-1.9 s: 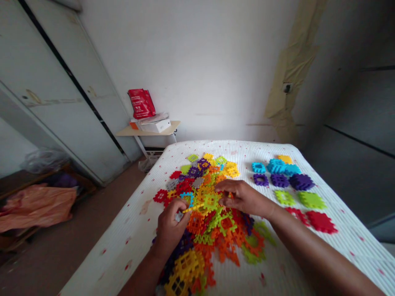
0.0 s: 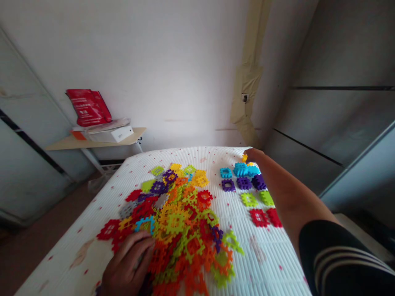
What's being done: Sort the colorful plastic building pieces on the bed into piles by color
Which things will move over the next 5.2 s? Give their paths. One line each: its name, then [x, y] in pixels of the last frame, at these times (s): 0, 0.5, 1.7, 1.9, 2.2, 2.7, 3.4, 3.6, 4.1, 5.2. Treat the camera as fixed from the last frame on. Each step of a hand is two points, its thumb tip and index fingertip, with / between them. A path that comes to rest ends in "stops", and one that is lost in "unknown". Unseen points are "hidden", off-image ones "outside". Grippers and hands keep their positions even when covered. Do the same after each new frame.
yellow solid square piece: hidden hidden [149, 226] [151, 224] [151, 221] [174, 239] [249, 149] [249, 155] [246, 159] [248, 161]
left hand: [151, 247]/[156, 241] [137, 236]/[143, 232] [146, 236]/[152, 215] [148, 235]/[152, 215] [146, 235]/[149, 215] [162, 249]/[166, 243] [166, 240]/[169, 224] [165, 240]/[168, 224] [164, 240]/[168, 225] [158, 237]/[166, 232]

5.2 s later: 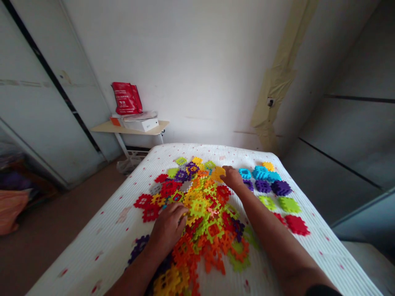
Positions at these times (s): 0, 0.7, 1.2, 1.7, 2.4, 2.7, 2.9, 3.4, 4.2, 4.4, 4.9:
yellow solid square piece: [218, 173] [216, 173] [216, 177] [214, 178] [270, 157] [268, 162] [266, 163] stops
left hand: [184, 216]/[190, 214] [183, 215]/[189, 213] [184, 216]/[189, 214] [184, 215]/[189, 212] [185, 217]/[186, 212] [184, 217]/[186, 211] [185, 216]/[188, 212] [176, 210]/[183, 207] [179, 210]/[185, 206] [181, 205]/[183, 206] [187, 195]/[184, 181]
right hand: [222, 177]/[222, 169] [218, 175]/[218, 168] [218, 172]/[216, 172] [214, 185]/[213, 175] [271, 162]/[269, 152] [269, 167]/[266, 158] [266, 167]/[264, 161] [244, 185]/[240, 181] [230, 208]/[226, 209] [229, 208]/[228, 211] [228, 198]/[222, 193]

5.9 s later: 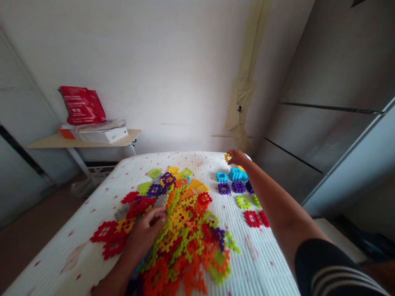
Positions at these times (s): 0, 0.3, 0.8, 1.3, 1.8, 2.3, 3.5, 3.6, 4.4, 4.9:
yellow lattice square piece: [228, 157] [228, 161] [228, 164] [228, 168] [228, 168] [228, 168] hidden hidden hidden hidden
yellow lattice square piece: [180, 216] [180, 216] [180, 216] [179, 218] [174, 214] [170, 215] [229, 168] stops
left hand: [165, 216]/[164, 208] [166, 217]/[166, 211] [164, 220]/[168, 215] [176, 230]/[178, 215] [171, 219]/[172, 220] [168, 214]/[169, 218] [164, 214]/[166, 212] [165, 215]/[167, 213] [166, 231]/[168, 225] [157, 229]/[161, 225]
right hand: [229, 163]/[226, 153] [232, 167]/[228, 157] [221, 166]/[217, 157] [204, 204]/[198, 202] [202, 208]/[197, 203] [173, 226]/[166, 203] [229, 162]/[227, 153] [228, 163]/[226, 155] [206, 210]/[205, 214] [205, 210]/[206, 214]

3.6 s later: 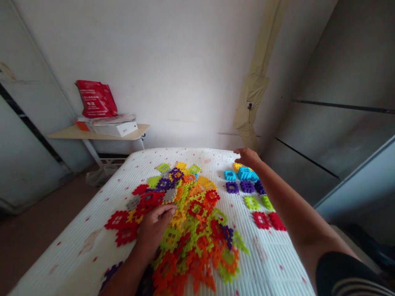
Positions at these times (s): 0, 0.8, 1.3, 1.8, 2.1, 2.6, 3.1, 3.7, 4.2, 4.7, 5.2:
yellow open square frame piece: hidden hidden [174, 214] [173, 212] [185, 208] [189, 204] [226, 162] [225, 165] stops
left hand: [175, 208]/[177, 206] [176, 224]/[177, 218] [166, 221]/[170, 218] [169, 215]/[171, 211] [178, 217]/[177, 216] [181, 218]/[183, 214] [177, 213]/[180, 212] [173, 213]/[178, 212] [177, 230]/[179, 219] [175, 223]/[173, 225] [172, 224]/[173, 227]
right hand: [237, 161]/[235, 153] [215, 207]/[214, 210] [214, 207]/[214, 211] [214, 207]/[213, 211] [197, 220]/[193, 202] [196, 210]/[187, 193] [229, 167]/[224, 159] [224, 159]/[219, 152] [214, 194]/[207, 189] [221, 186]/[216, 183] [209, 185]/[215, 180]

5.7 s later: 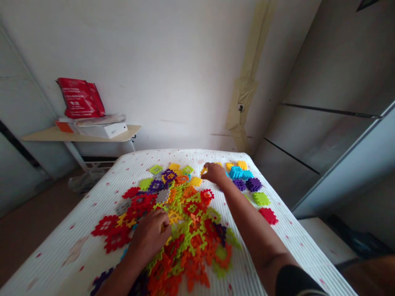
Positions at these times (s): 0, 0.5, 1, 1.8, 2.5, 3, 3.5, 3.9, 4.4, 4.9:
yellow lattice square piece: [204, 171] [228, 157] [228, 165] stops
yellow triangle piece: hidden hidden hidden [171, 218] [172, 219] [173, 219] [172, 219] [176, 212] [194, 174] [201, 166]
left hand: [165, 225]/[166, 230] [167, 224]/[166, 230] [166, 225]/[166, 230] [164, 224]/[172, 214] [164, 228]/[162, 225] [164, 226]/[164, 226] [162, 223]/[164, 222] [166, 217]/[169, 214] [169, 215]/[171, 214] [168, 216]/[170, 220]
right hand: [203, 175]/[206, 167] [228, 161]/[228, 155] [223, 156]/[224, 153] [207, 199]/[204, 200] [201, 210]/[198, 212] [200, 211]/[199, 214] [201, 210]/[200, 214] [187, 215]/[182, 204] [197, 179]/[191, 169] [204, 167]/[201, 164]

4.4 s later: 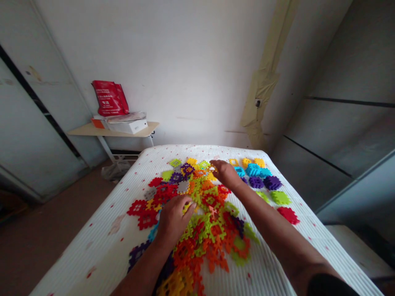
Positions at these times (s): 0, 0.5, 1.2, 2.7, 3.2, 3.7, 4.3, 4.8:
yellow triangle piece: [212, 169] [217, 163] stops
yellow solid square piece: [211, 177] [211, 177] [211, 174] [261, 161] stops
yellow toothed square piece: [192, 161] [192, 161] [192, 161] [192, 161] [192, 161] [194, 162] [198, 168] [198, 172]
left hand: [191, 205]/[192, 203] [189, 205]/[191, 209] [189, 205]/[190, 209] [189, 206]/[189, 211] [190, 201]/[193, 203] [194, 163]/[194, 160] [199, 169]/[196, 165] [197, 165]/[195, 165]
right hand: [215, 173]/[210, 164] [221, 163]/[218, 160] [212, 182]/[212, 172] unknown

